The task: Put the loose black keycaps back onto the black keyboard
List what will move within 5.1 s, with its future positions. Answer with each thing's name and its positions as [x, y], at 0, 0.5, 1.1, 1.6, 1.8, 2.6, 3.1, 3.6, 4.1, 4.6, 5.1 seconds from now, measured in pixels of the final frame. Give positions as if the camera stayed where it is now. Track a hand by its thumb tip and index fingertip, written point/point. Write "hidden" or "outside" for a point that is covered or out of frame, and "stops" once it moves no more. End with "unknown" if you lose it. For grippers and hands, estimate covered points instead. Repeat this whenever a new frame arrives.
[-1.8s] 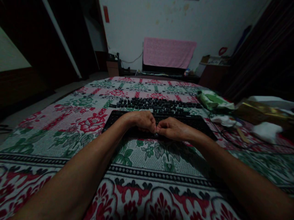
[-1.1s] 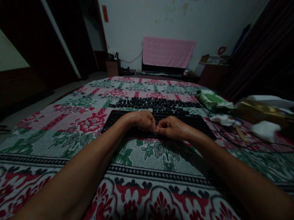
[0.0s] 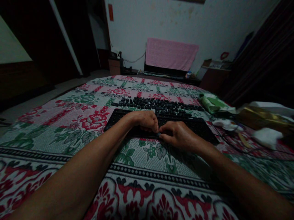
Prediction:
left hand: [157, 131]/[156, 133] [157, 131]/[157, 132] [156, 131]/[157, 133] [157, 131]/[157, 132] [157, 126]/[157, 128] [155, 125]/[154, 126] [159, 132]/[153, 130] [158, 133]/[152, 130] [159, 134]/[152, 131] [157, 134]/[153, 132] [155, 118]/[153, 120]

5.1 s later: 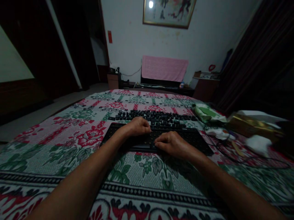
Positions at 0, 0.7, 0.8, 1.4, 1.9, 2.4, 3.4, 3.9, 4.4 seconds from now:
black keycap: hidden [151, 123] [152, 123] [159, 129] [157, 132] [162, 132] [160, 139] [163, 141] [163, 149]
left hand: [150, 132]/[149, 134] [147, 128]/[148, 129] [147, 129]/[148, 129] [158, 132]/[157, 133] [156, 134]/[154, 137] [157, 135]/[154, 137] [156, 136]/[154, 138] [160, 138]/[155, 141] [158, 139]/[152, 142]
right hand: [159, 144]/[155, 147] [155, 123]/[153, 122] [155, 123]/[153, 123] [164, 130]/[160, 130] [164, 132]/[159, 133] [163, 130]/[161, 132] [163, 141]/[159, 136] [165, 142]/[161, 140] [166, 149]/[161, 148]

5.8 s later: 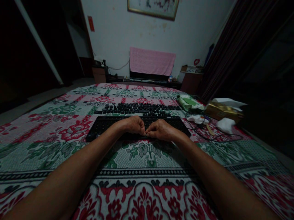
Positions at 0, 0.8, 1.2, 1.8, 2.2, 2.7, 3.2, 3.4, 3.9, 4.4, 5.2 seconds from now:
black keycap: hidden [147, 113] [145, 114] [151, 126] [151, 128] [153, 131] [152, 134] stops
left hand: [145, 135]/[143, 135] [141, 123]/[140, 125] [140, 123]/[140, 125] [150, 126]/[149, 129] [151, 128]/[147, 131] [148, 126]/[147, 129] [148, 127]/[147, 130] [148, 128]/[147, 130] [150, 133]/[147, 133] [150, 135]/[146, 134] [150, 129]/[146, 130]
right hand: [149, 135]/[147, 136] [148, 112]/[146, 112] [147, 113]/[146, 114] [155, 126]/[152, 127] [155, 131]/[151, 127] [157, 132]/[154, 129] [155, 136]/[153, 134] [154, 136]/[153, 134] [154, 136]/[152, 134] [154, 137]/[151, 136] [151, 114]/[149, 112]

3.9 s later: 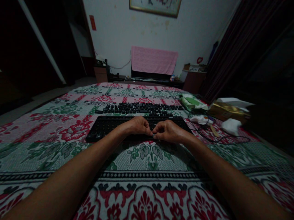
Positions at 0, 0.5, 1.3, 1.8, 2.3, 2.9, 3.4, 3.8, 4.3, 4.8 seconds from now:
black keycap: hidden hidden [151, 114] [151, 114] [154, 114] [160, 133] [159, 134] [160, 135] stops
left hand: [151, 134]/[148, 134] [151, 136]/[148, 134] [151, 130]/[147, 131] [151, 130]/[147, 131] [151, 130]/[147, 131] [153, 131]/[148, 132] [155, 131]/[152, 133] [159, 134]/[153, 134] stops
right hand: [155, 137]/[154, 135] [155, 138]/[153, 136] [153, 114]/[151, 112] [153, 115]/[151, 114] [157, 115]/[156, 113] [163, 137]/[161, 134] [162, 137]/[160, 135] [164, 135]/[159, 135] [163, 134]/[159, 135] [161, 114]/[159, 113]

